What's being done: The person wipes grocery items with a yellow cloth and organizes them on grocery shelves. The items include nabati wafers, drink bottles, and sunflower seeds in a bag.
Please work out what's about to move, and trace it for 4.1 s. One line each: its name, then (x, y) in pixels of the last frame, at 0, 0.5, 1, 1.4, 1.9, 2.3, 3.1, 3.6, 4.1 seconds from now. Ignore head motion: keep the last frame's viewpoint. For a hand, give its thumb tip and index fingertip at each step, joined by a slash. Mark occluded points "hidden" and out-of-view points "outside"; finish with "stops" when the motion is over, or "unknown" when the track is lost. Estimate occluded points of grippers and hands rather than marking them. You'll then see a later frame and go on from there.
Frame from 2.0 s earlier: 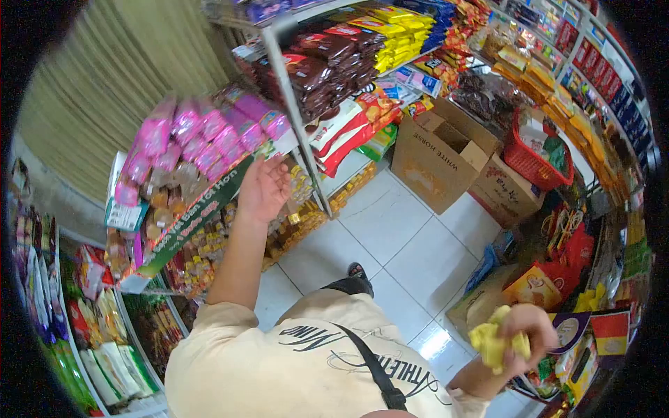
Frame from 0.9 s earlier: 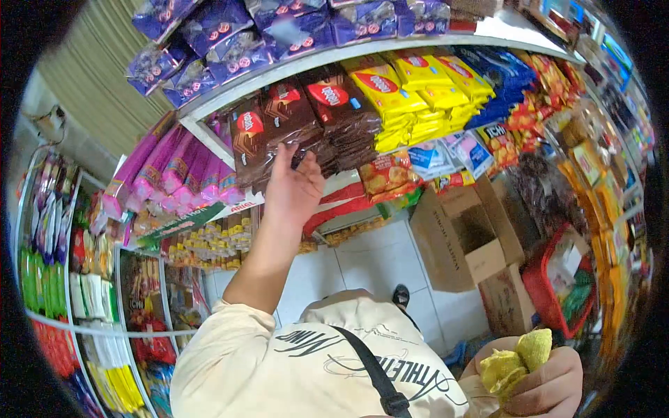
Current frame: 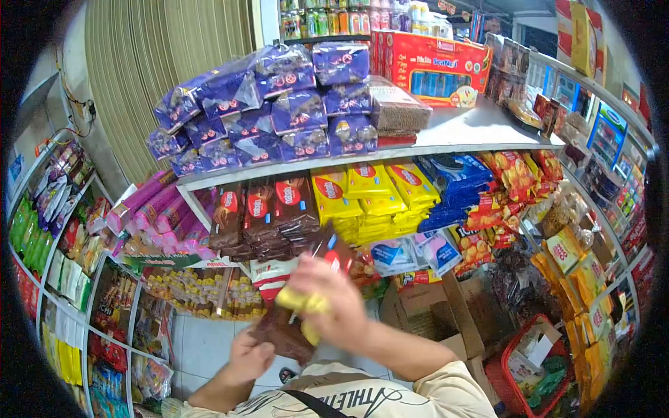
yellow cloth: (304, 307) (309, 297) (324, 296) (354, 326) (354, 345) (450, 402) outside outside outside
brown Nabati wafer pack: (306, 296) (317, 277) (337, 297) (302, 336) (335, 348) outside outside outside outside
left hand: (274, 340)/(274, 316) (289, 336)/(301, 322) (286, 328)/(301, 327) (294, 331)/(311, 335) (315, 354)/(336, 351) outside outside outside outside
right hand: (299, 311)/(298, 280) (293, 307)/(280, 283) (276, 313)/(286, 304) (337, 325)/(342, 319) (342, 354)/(362, 331) (465, 404)/(462, 382) outside outside outside

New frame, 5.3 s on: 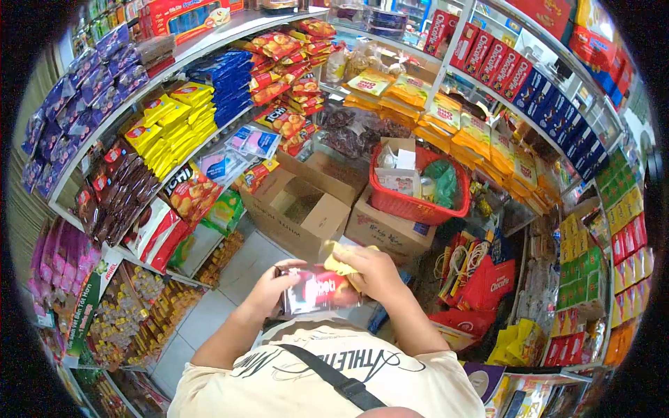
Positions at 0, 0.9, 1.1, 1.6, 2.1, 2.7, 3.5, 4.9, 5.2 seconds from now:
yellow cloth: (343, 260) (274, 252) (276, 223) (224, 221) (201, 217) (195, 219) (169, 404) hidden hidden
brown Nabati wafer pack: (319, 289) (290, 247) (239, 258) (87, 200) (80, 181) (80, 181) hidden hidden hidden
left hand: (299, 279)/(305, 265) (269, 253)/(284, 247) (235, 257)/(240, 244) (87, 236)/(97, 217) (106, 210)/(120, 199) (113, 214)/(127, 211) (175, 417)/(180, 417) unknown
right hand: (349, 274)/(334, 254) (270, 288)/(265, 270) (279, 249)/(275, 233) (228, 203)/(226, 207) (205, 199)/(203, 206) (186, 207)/(191, 211) (144, 390)/(158, 401) unknown

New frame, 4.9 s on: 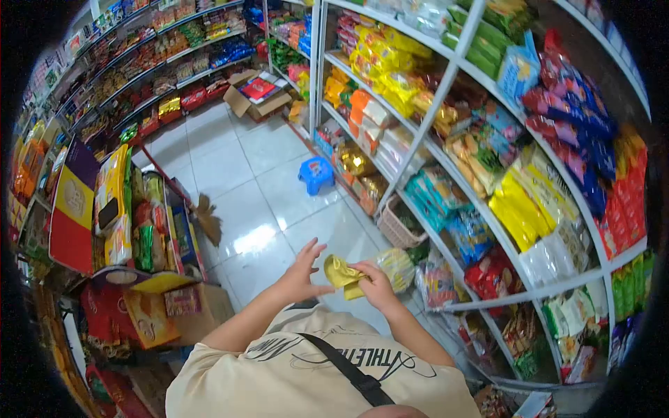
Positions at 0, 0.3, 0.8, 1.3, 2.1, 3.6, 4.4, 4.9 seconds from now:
yellow cloth: (344, 275) (293, 191) (280, 128) (265, 71) (273, 54) (281, 46) (288, 50) (286, 44)
blue bag of milk stick biscuits: hidden hidden hidden hidden hidden (260, 23) (282, 46) (285, 47)
left hand: (332, 287)/(325, 248) (282, 193)/(284, 160) (269, 125)/(268, 123) (263, 73)/(263, 73) (264, 26)/(267, 30) (260, 25)/(261, 25) (280, 46)/(283, 48) (285, 48)/(286, 48)
right hand: (361, 282)/(352, 266) (303, 197)/(299, 181) (286, 131)/(290, 127) (266, 76)/(266, 70) (274, 54)/(279, 50) (284, 45)/(283, 45) (287, 52)/(285, 50) (288, 47)/(286, 42)

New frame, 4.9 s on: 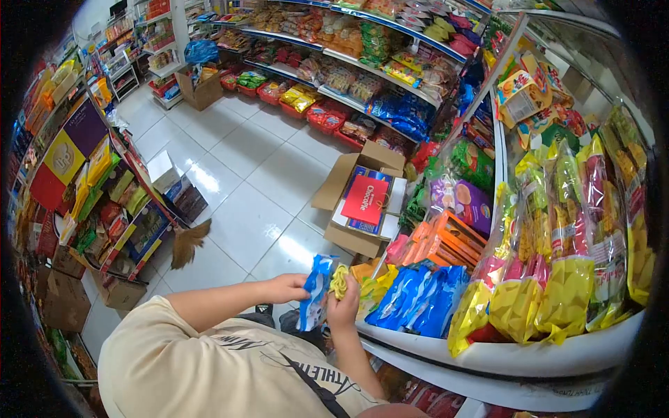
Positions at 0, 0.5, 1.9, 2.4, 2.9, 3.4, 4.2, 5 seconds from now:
yellow cloth: (339, 281) (312, 294) (365, 279) (358, 228) (296, 187) (248, 161) (278, 165) (224, 153)
blue bag of milk stick biscuits: (317, 292) (302, 284) (336, 287) (307, 238) (252, 173) (247, 144) (248, 163) (235, 143)
left hand: (308, 296)/(317, 296) (296, 289)/(303, 289) (328, 291)/(337, 291) (299, 235)/(313, 236) (243, 170)/(253, 174) (240, 139)/(251, 140) (220, 172)/(240, 159) (221, 153)/(232, 145)
right hand: (334, 290)/(346, 276) (313, 302)/(316, 285) (353, 281)/(360, 270) (346, 229)/(356, 218) (289, 191)/(298, 184) (236, 173)/(250, 150) (268, 172)/(288, 158) (224, 172)/(224, 148)

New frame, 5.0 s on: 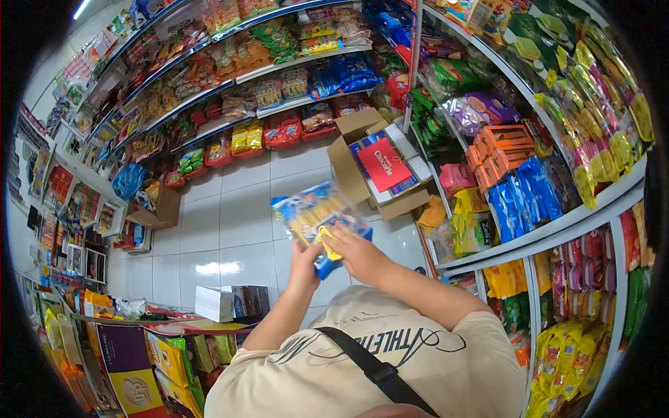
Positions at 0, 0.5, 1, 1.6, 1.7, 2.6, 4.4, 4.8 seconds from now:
yellow cloth: (329, 242) (352, 224) (335, 240) (320, 248) (317, 251) (440, 237) (456, 203) (337, 152)
blue bag of milk stick biscuits: (318, 225) (328, 230) (345, 247) (309, 230) (297, 224) (377, 176) hidden hidden
left hand: (319, 245)/(312, 228) (330, 255)/(320, 229) (318, 244)/(334, 239) (283, 237)/(298, 225) (272, 235)/(288, 222) (349, 182)/(370, 173) (291, 116)/(299, 112) (157, 179)/(172, 183)
right hand: (347, 256)/(325, 239) (361, 239)/(349, 215) (349, 254)/(330, 241) (338, 256)/(315, 241) (331, 255)/(310, 240) (444, 247)/(435, 225) (458, 204)/(452, 196) (336, 152)/(333, 146)

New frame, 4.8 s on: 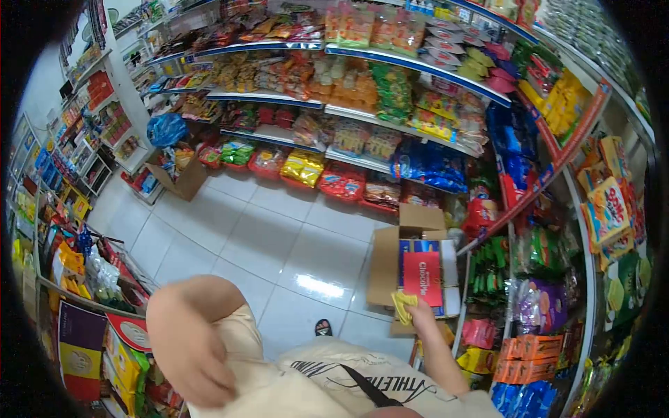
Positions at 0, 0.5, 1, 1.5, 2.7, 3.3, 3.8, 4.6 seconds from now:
yellow cloth: (403, 306) (352, 253) (370, 161) (334, 124) (360, 80) (319, 85) (306, 103) (266, 112)
pack of pale green drink bottles: hidden hidden (319, 68) (319, 68) (333, 74) (317, 93) (301, 103) (276, 123)
left hand: (194, 393)/(217, 403) (204, 78)/(215, 74) (281, 214)/(278, 218) (284, 167)/(282, 172) (331, 71)/(335, 76) (322, 99)/(315, 107) (304, 111)/(293, 117) (272, 128)/(268, 136)
right hand: (404, 307)/(403, 295) (351, 252)/(346, 245) (372, 160)/(369, 156) (336, 121)/(336, 120) (361, 82)/(360, 76) (324, 85)/(316, 84) (310, 100)/(302, 104) (273, 109)/(261, 112)

